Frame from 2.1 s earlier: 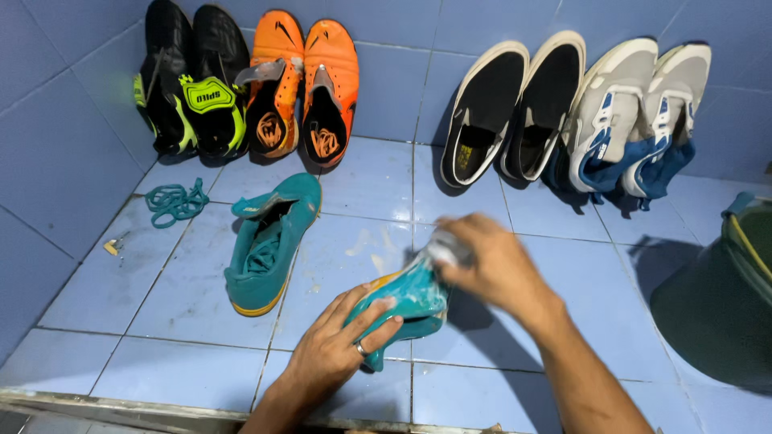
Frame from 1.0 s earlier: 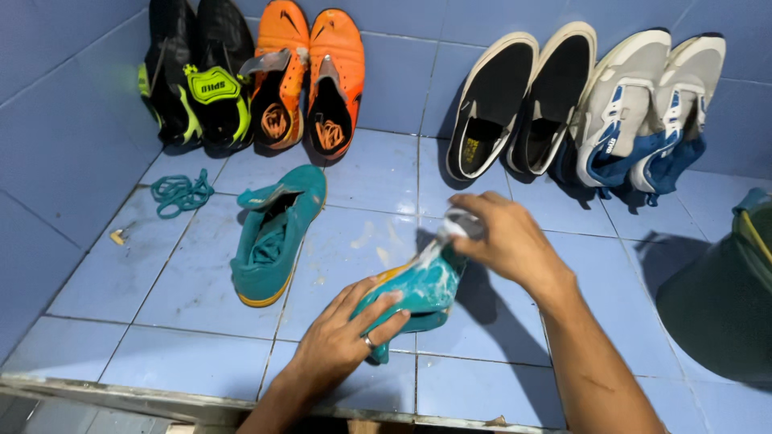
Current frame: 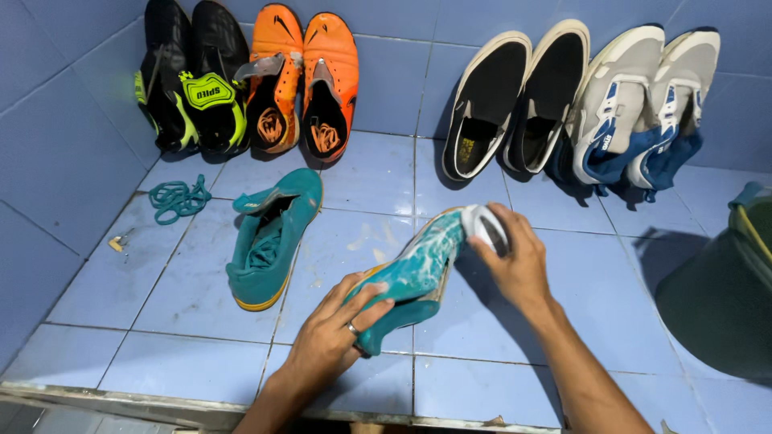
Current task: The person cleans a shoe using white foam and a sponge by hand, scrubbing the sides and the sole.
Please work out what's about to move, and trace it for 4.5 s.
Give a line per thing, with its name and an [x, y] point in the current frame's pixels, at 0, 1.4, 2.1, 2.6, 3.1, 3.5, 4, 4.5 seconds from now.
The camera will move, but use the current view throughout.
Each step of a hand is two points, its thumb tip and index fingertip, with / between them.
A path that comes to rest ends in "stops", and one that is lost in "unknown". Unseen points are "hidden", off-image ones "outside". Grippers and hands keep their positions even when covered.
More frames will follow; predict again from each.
teal shoe with gum sole: [410, 275] [403, 264] [397, 265] [405, 266] [405, 270] [399, 262] [396, 261] [389, 259]
white and black scrubbing sponge: [485, 229] [478, 218] [464, 234] [473, 219] [465, 208] [478, 215] [470, 224] [467, 221]
left hand: [361, 329]/[389, 309] [373, 324]/[379, 292] [378, 327]/[373, 283] [369, 329]/[380, 296] [361, 334]/[385, 305] [369, 324]/[375, 287] [377, 326]/[371, 282] [369, 322]/[357, 273]
right hand: [473, 248]/[492, 212] [464, 236]/[481, 203] [456, 256]/[459, 219] [459, 231]/[466, 203] [459, 221]/[452, 192] [466, 230]/[472, 198] [459, 241]/[470, 208] [456, 238]/[466, 204]

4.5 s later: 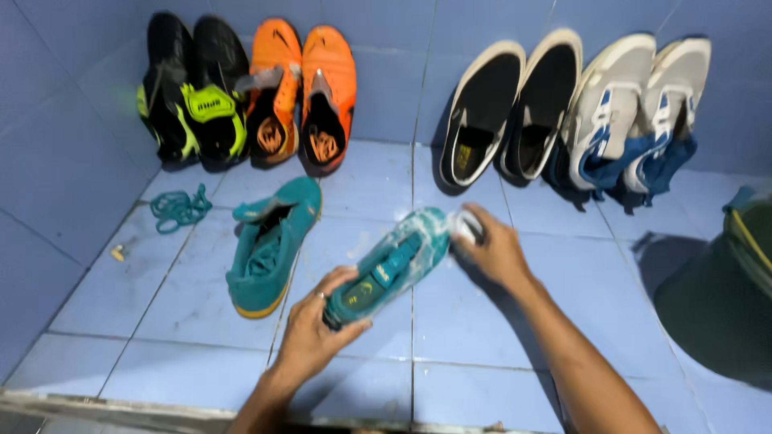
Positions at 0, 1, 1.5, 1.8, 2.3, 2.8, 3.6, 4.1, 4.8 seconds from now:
white and black scrubbing sponge: [467, 229] [440, 249] [429, 265] [431, 262] [435, 250] [431, 248] [427, 257] [423, 257] [421, 256]
right hand: [456, 246]/[466, 211] [441, 275]/[431, 233] [422, 289]/[419, 247] [428, 288]/[421, 244] [423, 276]/[431, 231] [423, 273]/[431, 225] [409, 282]/[427, 234] [410, 282]/[428, 241] [407, 278]/[417, 237]

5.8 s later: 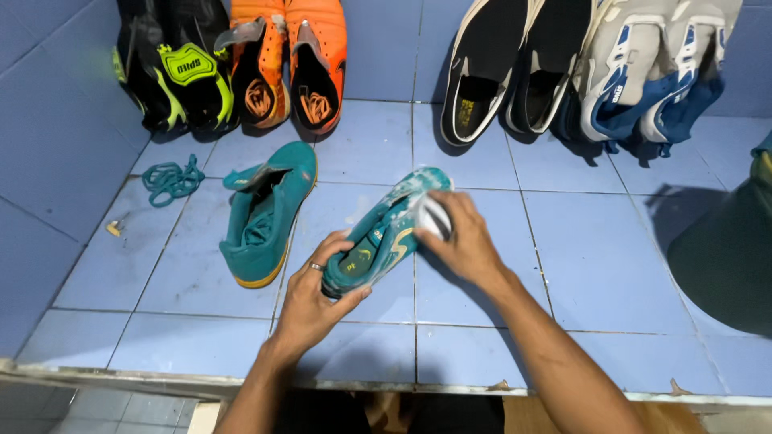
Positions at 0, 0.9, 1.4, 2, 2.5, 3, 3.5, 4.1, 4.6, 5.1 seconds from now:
teal shoe with gum sole: [385, 235] [380, 239] [378, 237] [381, 237] [378, 237] [383, 240] [383, 250] [388, 257] [389, 242] [399, 253]
white and black scrubbing sponge: [432, 218] [425, 225] [412, 254] [415, 243] [408, 249] [441, 190] [430, 194] [426, 213] [426, 242] [438, 206]
left hand: [368, 296]/[353, 252] [367, 299]/[351, 256] [367, 301]/[351, 257] [367, 299]/[350, 255] [367, 300]/[351, 257] [370, 304]/[356, 260] [368, 306]/[373, 275] [368, 302]/[387, 280] [370, 288]/[395, 284] [370, 294]/[402, 299]
right hand: [420, 245]/[431, 205] [412, 255]/[427, 211] [401, 288]/[407, 237] [402, 275]/[409, 230] [393, 281]/[396, 232] [430, 215]/[438, 171] [418, 215]/[416, 177] [417, 241]/[410, 197] [413, 269]/[406, 221] [429, 232]/[428, 184]

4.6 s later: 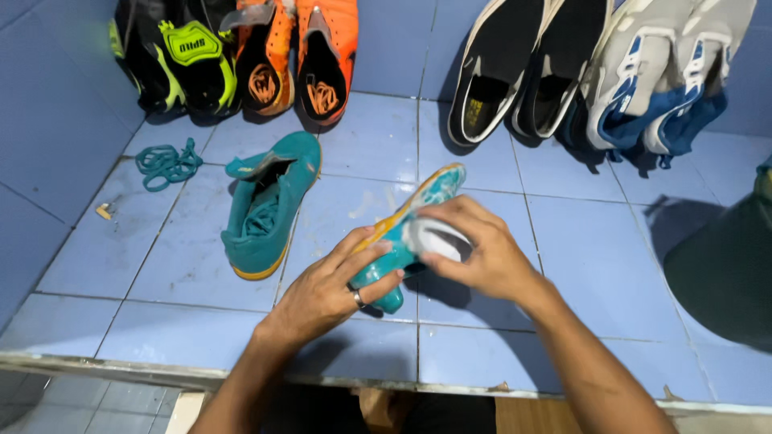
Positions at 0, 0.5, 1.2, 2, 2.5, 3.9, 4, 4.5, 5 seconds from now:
white and black scrubbing sponge: [437, 240] [450, 204] [434, 236] [440, 234] [455, 230] [440, 199] [440, 202] [431, 200] [426, 211]
left hand: [378, 284]/[405, 281] [379, 290]/[411, 296] [377, 291]/[407, 296] [376, 295]/[400, 290] [375, 296]/[395, 285] [370, 297]/[398, 295] stops
right hand: [422, 267]/[418, 218] [439, 230]/[441, 181] [421, 263]/[417, 215] [430, 261]/[429, 211] [441, 258]/[445, 211] [436, 228]/[430, 178] [437, 228]/[432, 182] [426, 222]/[422, 179] [417, 229]/[414, 186]

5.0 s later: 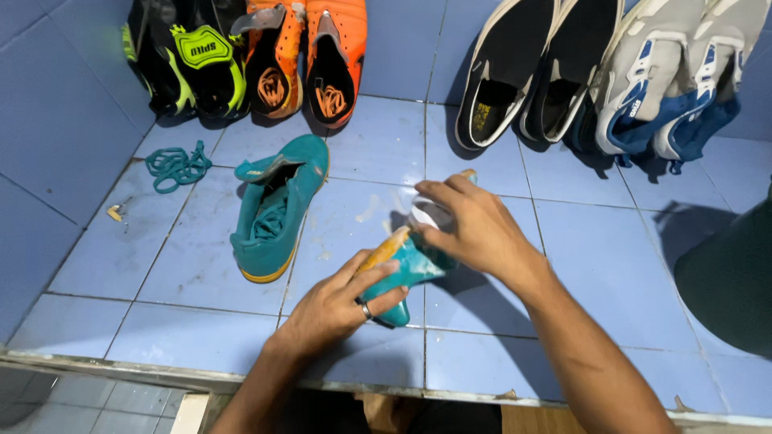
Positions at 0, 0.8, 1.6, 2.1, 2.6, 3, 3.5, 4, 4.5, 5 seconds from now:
teal shoe with gum sole: [410, 253] [404, 250] [409, 240] [409, 237] [406, 237] [413, 235] stops
white and black scrubbing sponge: [431, 216] [427, 231] [458, 247] [467, 255] [446, 241] [414, 279] [402, 276] [409, 279] [423, 273] [438, 248]
left hand: [378, 301]/[402, 301] [379, 301]/[403, 299] [379, 300]/[398, 288] [380, 299]/[397, 286] [379, 299]/[395, 287] [383, 301]/[398, 292] [379, 303]/[392, 295] [378, 306]/[392, 297] [374, 307]/[386, 287] [382, 308]/[387, 262]
right hand: [422, 234]/[419, 191] [421, 257]/[418, 209] [441, 266]/[448, 225] [451, 274]/[459, 234] [432, 263]/[438, 221] [399, 305]/[396, 259] [388, 303]/[380, 255] [399, 307]/[393, 262] [408, 293]/[408, 252] [424, 268]/[430, 226]

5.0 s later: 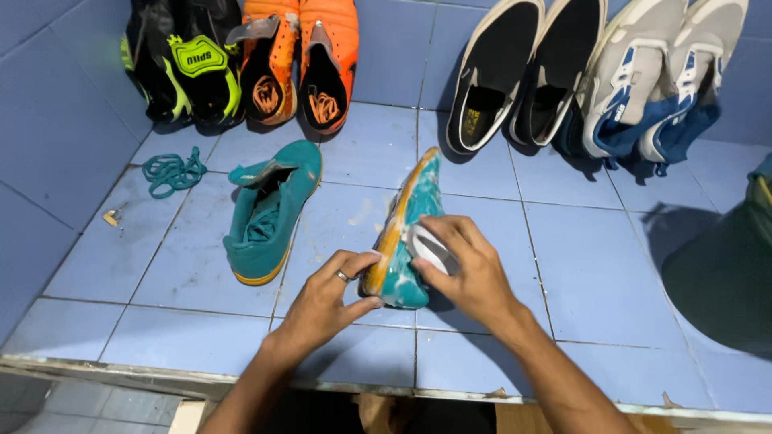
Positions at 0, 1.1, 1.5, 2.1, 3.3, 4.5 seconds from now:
teal shoe with gum sole: [405, 235] [405, 222] [388, 232] [394, 244] [384, 267] [398, 256]
white and black scrubbing sponge: [431, 250] [450, 236] [464, 241] [495, 233] [455, 216] [434, 243]
left hand: [377, 309]/[382, 263] [412, 317]/[407, 285] [368, 282]/[387, 190] [379, 274]/[363, 216] [368, 290]/[361, 248] [394, 260]/[392, 246]
right hand: [418, 269]/[423, 228] [434, 253]/[442, 214] [449, 261]/[457, 217] [476, 246]/[494, 207] [448, 238]/[451, 203] [419, 263]/[432, 221]

